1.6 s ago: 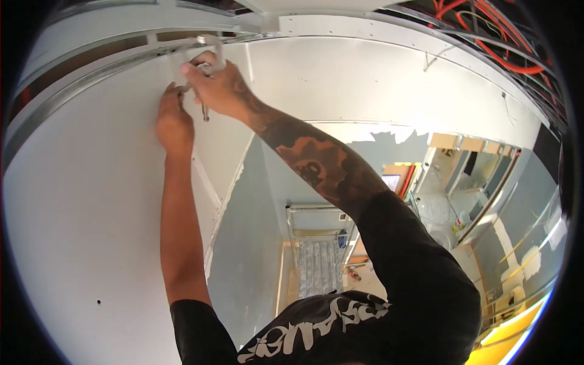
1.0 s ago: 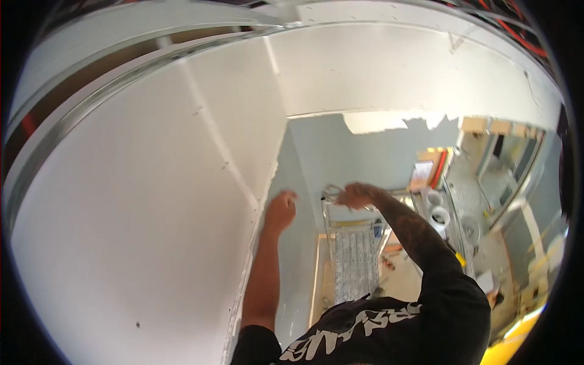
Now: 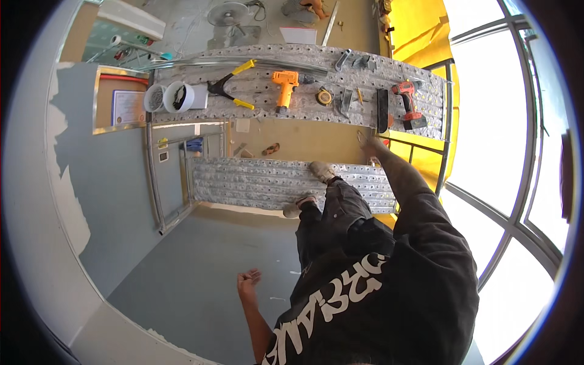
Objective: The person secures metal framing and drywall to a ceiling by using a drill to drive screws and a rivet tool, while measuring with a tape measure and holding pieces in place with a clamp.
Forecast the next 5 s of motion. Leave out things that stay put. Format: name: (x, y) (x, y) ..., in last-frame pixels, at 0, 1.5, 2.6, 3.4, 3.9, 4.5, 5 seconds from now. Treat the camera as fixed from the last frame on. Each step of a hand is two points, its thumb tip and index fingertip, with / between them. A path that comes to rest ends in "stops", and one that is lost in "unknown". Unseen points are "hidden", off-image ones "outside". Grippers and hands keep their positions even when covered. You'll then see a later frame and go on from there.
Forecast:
silver locking C-clamp pliers: (364, 140) (366, 94) stops
short metal channel piece: (345, 102) (311, 178) (332, 263) (249, 252) (295, 286) (298, 297) (287, 285)
left hand: (253, 278)/(252, 277) (282, 239)/(287, 236) (277, 276)/(276, 264) (245, 262)/(239, 248) (292, 282)/(290, 282) (301, 296)/(298, 296) (288, 283)/(286, 281)
right hand: (363, 150)/(368, 149) (319, 175)/(317, 174) (333, 277)/(334, 264) (333, 256)/(330, 240) (359, 164)/(359, 156) (330, 135)/(331, 136) (361, 101)/(371, 99)

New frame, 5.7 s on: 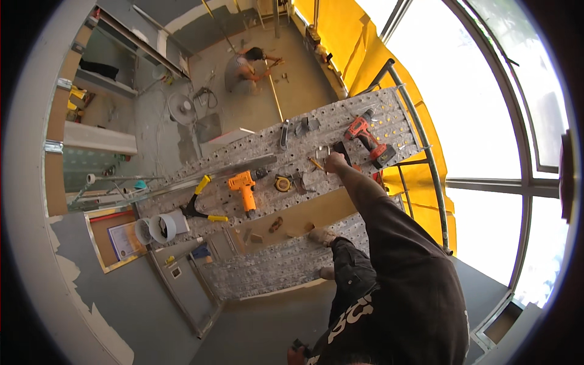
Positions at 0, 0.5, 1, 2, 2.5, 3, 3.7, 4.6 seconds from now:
silver locking C-clamp pliers: (324, 155) (306, 237) (228, 346) outside outside outside hidden hidden
short metal channel piece: (302, 349) (307, 338) outside hidden hidden hidden hidden hidden
left hand: (303, 343)/(301, 342) (309, 338)/(306, 337) outside unknown
right hand: (326, 164)/(329, 161) (308, 228)/(318, 244) (251, 345)/(251, 343) outside outside outside outside unknown

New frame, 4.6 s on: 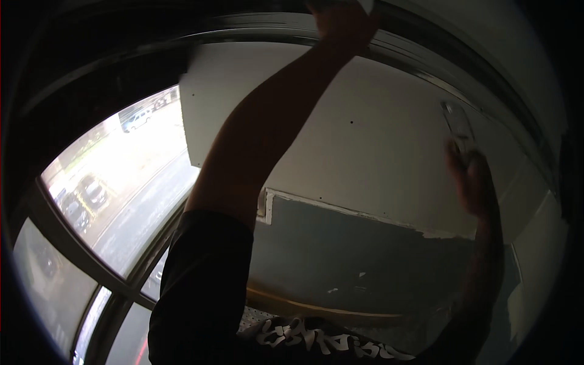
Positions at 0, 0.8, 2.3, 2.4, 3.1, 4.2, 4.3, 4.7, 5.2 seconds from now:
silver locking C-clamp pliers: (460, 133) (405, 20) (397, 18) (392, 17) hidden outside outside (380, 2) (404, 14)
short metal channel piece: (364, 5) (361, 7) hidden hidden hidden (355, 1) (358, 1) (361, 1) (381, 7)
left hand: (378, 10)/(345, 4) (377, 5)/(341, 4) (369, 11)/(348, 13) (366, 10)/(346, 11) (362, 8)/(335, 13) (368, 4)/(336, 6) (371, 5)/(340, 9) (370, 7)/(348, 7) (399, 13)/(367, 9)
right hand: (447, 155)/(448, 157) (406, 31)/(418, 43) (398, 28)/(406, 33) (395, 24)/(408, 31) (391, 26)/(399, 33) (384, 25)/(375, 19) (387, 25)/(375, 15) (394, 22)/(387, 16) (413, 32)/(420, 34)

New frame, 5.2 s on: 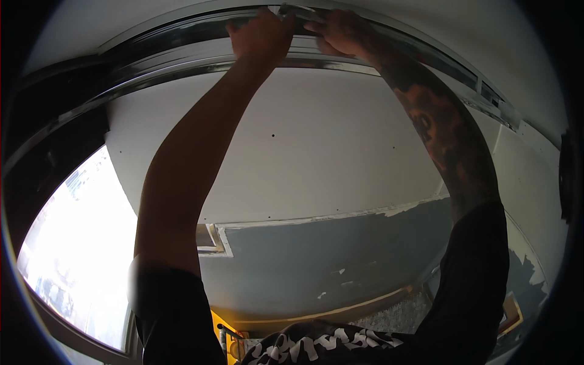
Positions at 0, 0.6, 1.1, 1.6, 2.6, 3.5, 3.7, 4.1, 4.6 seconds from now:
silver locking C-clamp pliers: (302, 13) (301, 15) (297, 7) (296, 6) (304, 17) (291, 8) (290, 10) (298, 9) (298, 10)
short metal channel piece: (276, 13) (280, 16) (278, 15) (279, 14) (278, 16) (268, 17) (264, 16) (272, 16) (273, 16)
left hand: (295, 14)/(263, 19) (298, 16)/(265, 22) (292, 15)/(260, 23) (291, 15)/(264, 25) (290, 17)/(260, 16) (287, 22)/(253, 26) (282, 19)/(249, 28) (290, 18)/(262, 33) (291, 20)/(262, 37)
right hand: (314, 28)/(323, 28) (311, 29)/(332, 39) (299, 22)/(319, 34) (301, 22)/(318, 34) (308, 25)/(324, 37) (321, 43)/(315, 38) (308, 31)/(319, 42) (295, 28)/(321, 40) (295, 26)/(323, 42)

